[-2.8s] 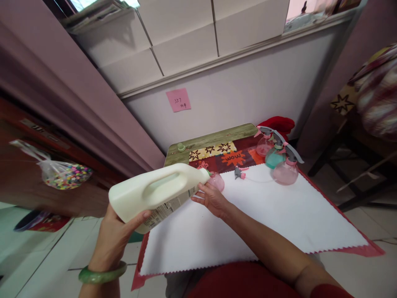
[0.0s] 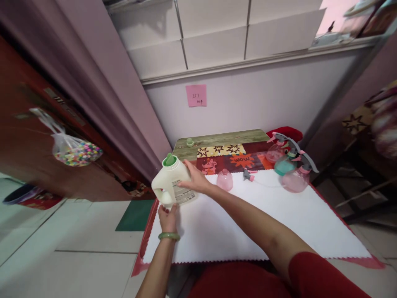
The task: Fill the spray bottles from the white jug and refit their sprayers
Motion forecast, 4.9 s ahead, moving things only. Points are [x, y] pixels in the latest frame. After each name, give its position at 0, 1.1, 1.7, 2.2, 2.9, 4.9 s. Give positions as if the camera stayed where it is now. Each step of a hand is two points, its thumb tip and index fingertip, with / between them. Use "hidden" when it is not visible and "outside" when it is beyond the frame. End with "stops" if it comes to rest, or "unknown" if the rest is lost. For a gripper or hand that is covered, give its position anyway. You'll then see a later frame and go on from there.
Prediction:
grey and pink trigger sprayer: [248, 175] [248, 175] [248, 175] [248, 175] [248, 164] [231, 159]
left hand: [176, 203]/[164, 204] [239, 193]/[250, 195] [247, 216]/[245, 214] [225, 194]/[211, 187] [233, 186]/[219, 175] [233, 189]/[222, 180]
right hand: [178, 188]/[183, 163] [250, 191]/[228, 189] [236, 228]/[229, 208] [252, 192]/[248, 187] [250, 169]/[251, 170] [233, 164]/[229, 164]

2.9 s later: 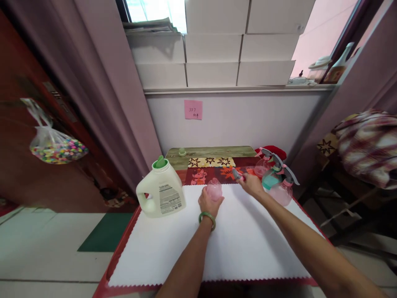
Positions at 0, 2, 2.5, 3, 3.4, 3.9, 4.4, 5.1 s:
translucent pink spray bottle: [214, 190] [217, 191] [216, 192] [218, 195] [220, 195] [223, 194] [226, 193] [221, 195]
grey and pink trigger sprayer: [238, 175] [221, 167] [229, 169] [231, 171] [234, 172] [237, 173] [240, 173] [235, 173]
left hand: [222, 197]/[208, 185] [221, 198]/[211, 190] [209, 190]/[213, 189] [205, 191]/[221, 192] [209, 190]/[219, 189] [213, 191]/[221, 190] [227, 199]/[219, 188] [207, 192]/[227, 198]
right hand: [239, 180]/[240, 181] [222, 171]/[219, 172] [226, 173]/[223, 172] [230, 175]/[224, 174] [232, 176]/[226, 174] [234, 176]/[230, 175] [235, 176]/[232, 176] [233, 177]/[227, 176]

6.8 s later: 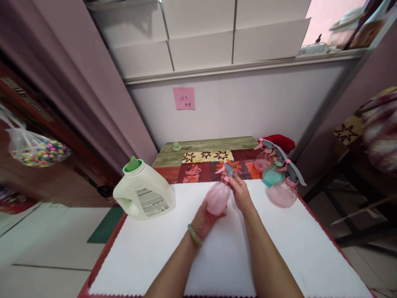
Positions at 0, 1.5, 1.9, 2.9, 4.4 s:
translucent pink spray bottle: [218, 199] [211, 211] [202, 221] [187, 237] [201, 259]
grey and pink trigger sprayer: [228, 170] [219, 181] [222, 187] [194, 206] [207, 258]
left hand: [208, 198]/[217, 193] [201, 197]/[225, 208] [195, 215]/[202, 204] [177, 213]/[196, 204] [195, 219]/[219, 224]
right hand: [229, 177]/[225, 174] [218, 192]/[215, 185] [214, 194]/[218, 186] [186, 218]/[199, 205] [189, 256]/[200, 261]

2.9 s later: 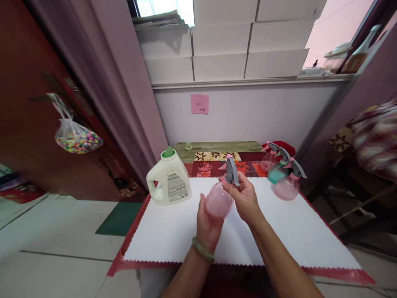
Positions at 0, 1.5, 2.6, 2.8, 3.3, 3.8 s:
translucent pink spray bottle: [219, 200] [229, 218] [229, 219] [227, 220] [221, 210] [224, 205]
grey and pink trigger sprayer: [231, 171] [249, 192] [245, 199] [239, 198] [219, 183] [224, 182]
left hand: [204, 190]/[218, 185] [218, 195]/[237, 201] [218, 197]/[236, 201] [222, 200]/[233, 203] [213, 196]/[222, 196] [214, 195]/[222, 195]
right hand: [222, 183]/[227, 179] [231, 201]/[234, 211] [225, 203]/[222, 201] [219, 204]/[216, 198] [214, 209]/[218, 189] [215, 218]/[225, 194]

